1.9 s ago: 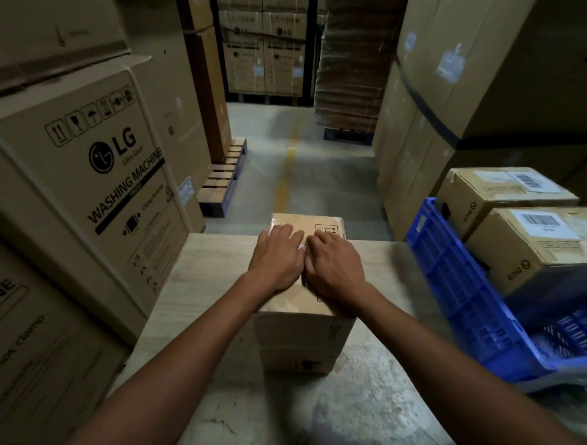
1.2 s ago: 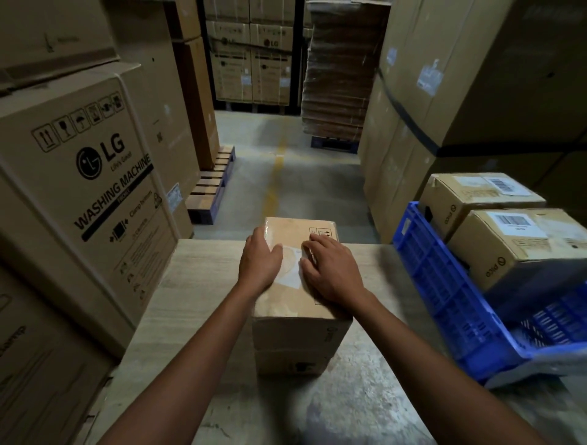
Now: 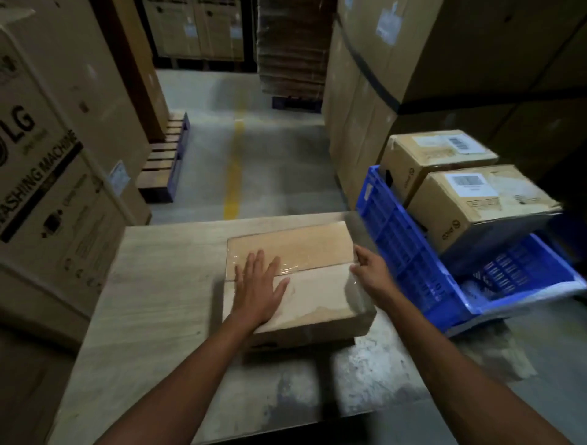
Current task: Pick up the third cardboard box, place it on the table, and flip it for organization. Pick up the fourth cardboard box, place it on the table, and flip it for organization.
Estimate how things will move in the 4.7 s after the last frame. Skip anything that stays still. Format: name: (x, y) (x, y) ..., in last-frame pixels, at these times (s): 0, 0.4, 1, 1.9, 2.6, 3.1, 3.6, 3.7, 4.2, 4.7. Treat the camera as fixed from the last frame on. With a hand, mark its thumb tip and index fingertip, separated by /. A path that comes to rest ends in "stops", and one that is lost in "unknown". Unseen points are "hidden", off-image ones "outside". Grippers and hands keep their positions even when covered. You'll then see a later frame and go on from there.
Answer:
taped cardboard box with brown and pale flaps: (298, 284) (254, 285) (176, 246) (160, 233) stops
left hand: (286, 277)/(275, 259) (234, 284)/(223, 260) (145, 240)/(143, 221) (180, 210)/(176, 185) outside outside outside outside outside outside
right hand: (354, 272)/(343, 252) (282, 276)/(292, 254) (184, 239)/(202, 218) (202, 233)/(224, 201) outside outside outside outside outside outside

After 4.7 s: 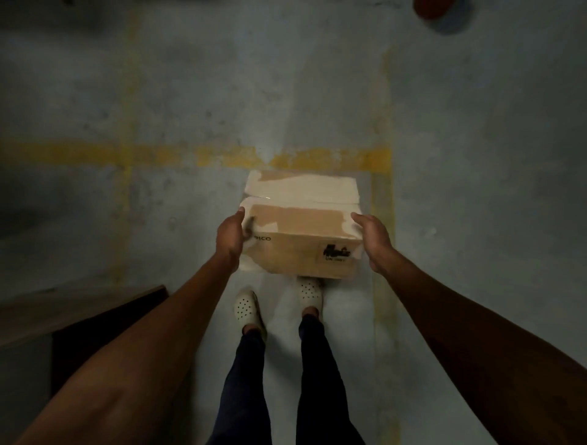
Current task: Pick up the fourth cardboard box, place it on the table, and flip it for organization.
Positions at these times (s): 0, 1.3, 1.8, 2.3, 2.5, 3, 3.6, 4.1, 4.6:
taped PICO cardboard box with torn patches: (301, 224) outside outside outside outside outside outside stops
right hand: (349, 213)/(349, 221) outside outside outside outside outside outside outside outside

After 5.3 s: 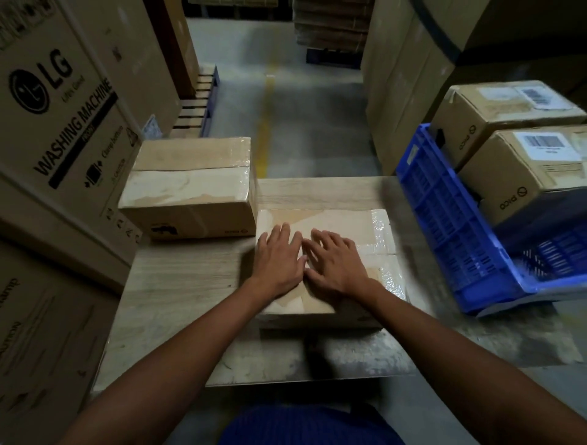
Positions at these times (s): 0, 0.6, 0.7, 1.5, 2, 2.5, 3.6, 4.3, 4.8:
taped PICO cardboard box with torn patches: (327, 266) (327, 266) (327, 266) (327, 266) (327, 266) (327, 266) (326, 267) (330, 251) (329, 248)
left hand: (306, 252)/(299, 231) (318, 248)/(323, 228) (317, 258)/(324, 245) (333, 300)/(336, 292) (362, 299)/(369, 279) (363, 276)/(366, 257) (291, 225)/(280, 213) (266, 227)/(257, 229) (272, 261)/(265, 258)
right hand: (305, 263)/(307, 240) (317, 257)/(331, 226) (322, 259)/(333, 242) (349, 301)/(346, 287) (369, 301)/(373, 285) (368, 278)/(374, 261) (371, 234)/(387, 214) (412, 233)/(417, 228) (384, 257)/(384, 247)

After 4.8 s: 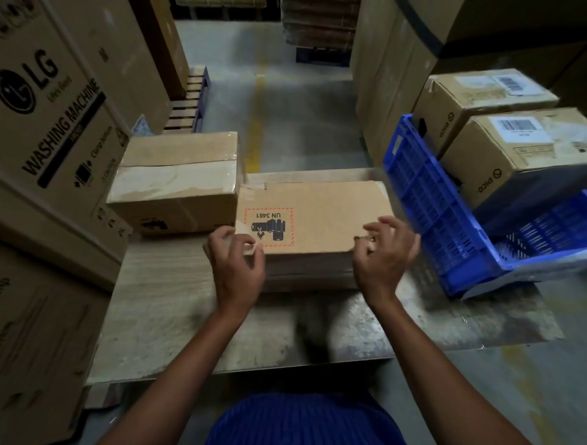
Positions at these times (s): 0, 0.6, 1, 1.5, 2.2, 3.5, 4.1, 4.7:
taped PICO cardboard box with torn patches: (314, 233) (316, 231) (316, 231) (316, 231) (316, 231) (313, 235) (325, 228) (325, 230)
left hand: (257, 247)/(250, 244) (275, 238)/(272, 236) (278, 222)/(273, 203) (308, 216)/(304, 193) (318, 241)/(317, 231) (281, 201)/(259, 186) (272, 217)/(267, 218) (275, 253)/(266, 256)
right hand: (366, 239)/(366, 230) (287, 249)/(291, 238) (283, 234)/(285, 218) (313, 214)/(319, 196) (330, 235)/(329, 229) (374, 203)/(391, 194) (388, 211)/(403, 221) (349, 247)/(362, 230)

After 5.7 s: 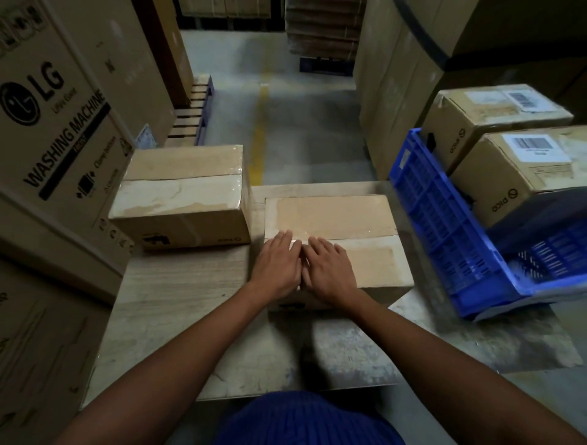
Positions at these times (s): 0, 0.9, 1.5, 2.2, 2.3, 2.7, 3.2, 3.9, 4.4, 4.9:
taped PICO cardboard box with torn patches: (334, 250) (334, 250) (334, 250) (334, 250) (334, 250) (334, 250) (334, 250) (334, 251) (352, 210) (342, 220)
left hand: (299, 255)/(297, 242) (332, 233)/(329, 214) (336, 254)/(330, 242) (347, 278)/(343, 281) (357, 274)/(354, 269) (377, 267)/(372, 252) (372, 237)/(369, 220) (305, 209)/(282, 198) (291, 179)/(276, 178) (312, 222)/(303, 214)
right hand: (304, 262)/(305, 250) (330, 235)/(345, 209) (338, 260)/(340, 245) (358, 280)/(354, 275) (368, 278)/(365, 270) (377, 272)/(381, 264) (375, 238)/(377, 232) (372, 228)/(375, 210) (403, 172)/(421, 177) (369, 222)/(373, 207)

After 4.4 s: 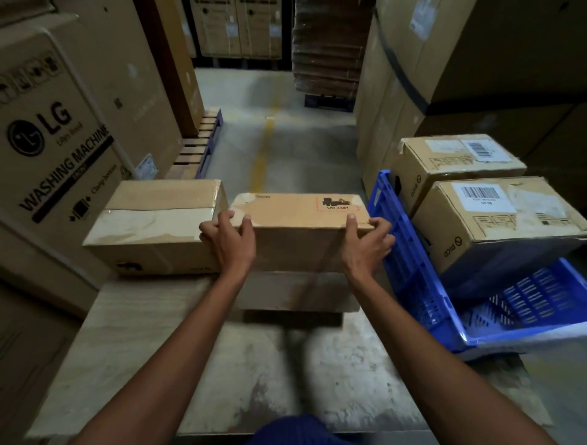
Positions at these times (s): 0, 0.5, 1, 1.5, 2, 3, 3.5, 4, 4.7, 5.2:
taped PICO cardboard box with torn patches: (301, 250) (294, 259) (294, 259) (296, 261) (298, 245) (278, 277) (278, 277) (278, 277) (281, 276) (275, 288)
left hand: (246, 218)/(234, 215) (263, 259)/(258, 251) (282, 250)/(283, 232) (259, 239)/(244, 223) (259, 263)/(240, 253) (261, 284)/(266, 274) (276, 275)/(275, 266) (281, 231)/(282, 223) (235, 222)/(271, 240) (224, 240)/(256, 253)
right hand: (351, 216)/(370, 221) (317, 262)/(326, 247) (293, 250)/(296, 234) (329, 246)/(358, 237) (338, 190)/(350, 181) (304, 280)/(302, 268) (289, 272)/(299, 268) (288, 235)/(300, 235) (340, 224)/(314, 228) (346, 252)/(313, 272)

